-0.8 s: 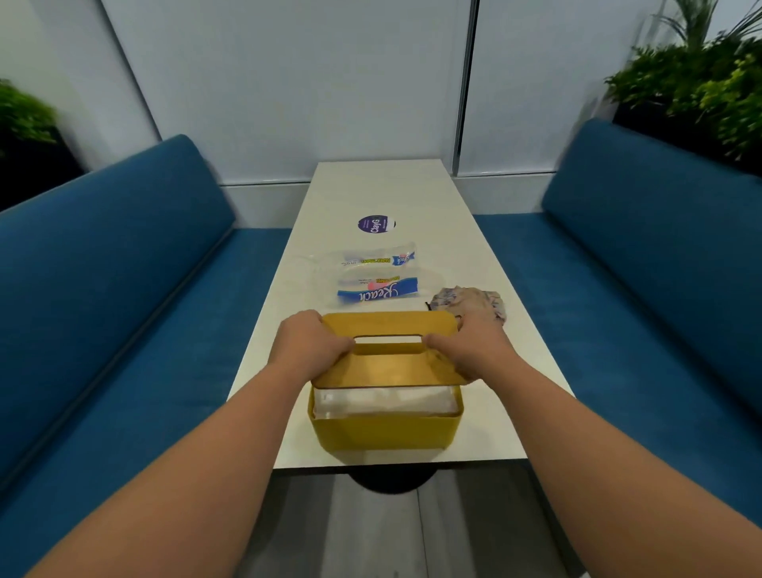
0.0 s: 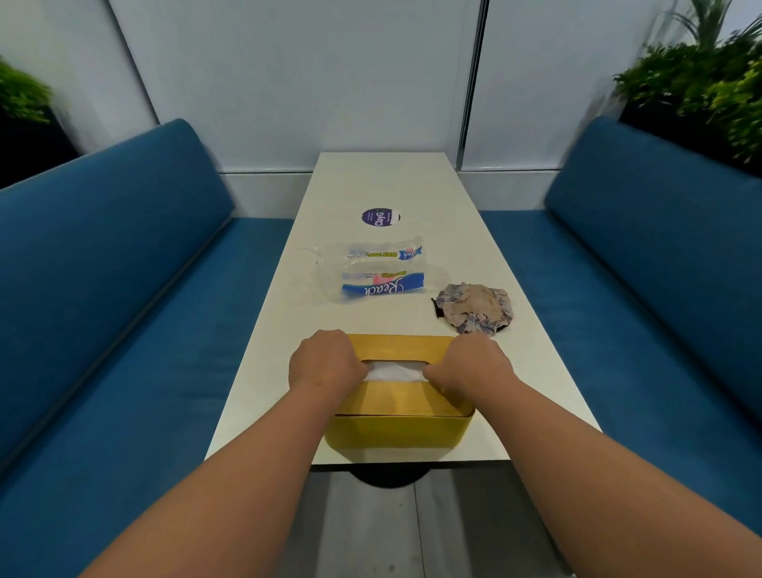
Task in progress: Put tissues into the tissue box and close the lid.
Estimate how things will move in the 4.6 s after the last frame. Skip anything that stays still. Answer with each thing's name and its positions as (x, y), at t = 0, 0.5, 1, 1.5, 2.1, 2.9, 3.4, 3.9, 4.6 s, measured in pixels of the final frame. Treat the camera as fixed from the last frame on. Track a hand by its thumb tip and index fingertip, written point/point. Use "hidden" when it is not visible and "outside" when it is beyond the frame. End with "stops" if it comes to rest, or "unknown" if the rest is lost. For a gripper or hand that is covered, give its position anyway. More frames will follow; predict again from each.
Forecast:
left hand: (360, 357)/(344, 360) (357, 356)/(342, 358) (351, 359)/(341, 359) (352, 353)/(351, 351) (354, 354)/(351, 352) (357, 355)/(352, 348) (388, 371)/(384, 355) (380, 345)/(380, 346) (370, 363)/(372, 335)
right hand: (428, 362)/(453, 370) (427, 364)/(452, 368) (426, 363)/(452, 366) (408, 366)/(408, 368) (399, 369)/(390, 367) (392, 374)/(391, 373) (402, 361)/(400, 358) (405, 346)/(403, 348) (410, 362)/(404, 328)

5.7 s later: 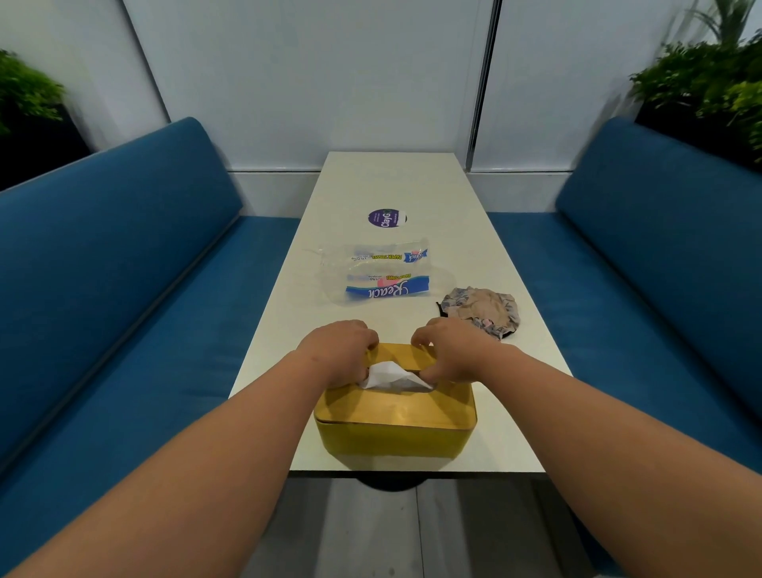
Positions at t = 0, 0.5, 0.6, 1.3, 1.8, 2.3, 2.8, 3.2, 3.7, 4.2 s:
left hand: (367, 370)/(379, 340) (371, 363)/(379, 339) (371, 364)/(379, 338) (370, 370)/(376, 341) (369, 368)/(376, 341) (367, 371)/(377, 333) (366, 369)/(375, 339) (368, 357)/(377, 328) (384, 357)/(380, 354) (377, 335)/(379, 338)
right hand: (414, 373)/(408, 338) (411, 368)/(407, 335) (412, 369)/(406, 335) (410, 369)/(405, 334) (411, 371)/(406, 335) (415, 373)/(416, 333) (411, 376)/(419, 340) (412, 351)/(413, 322) (408, 384)/(411, 368) (413, 359)/(414, 357)

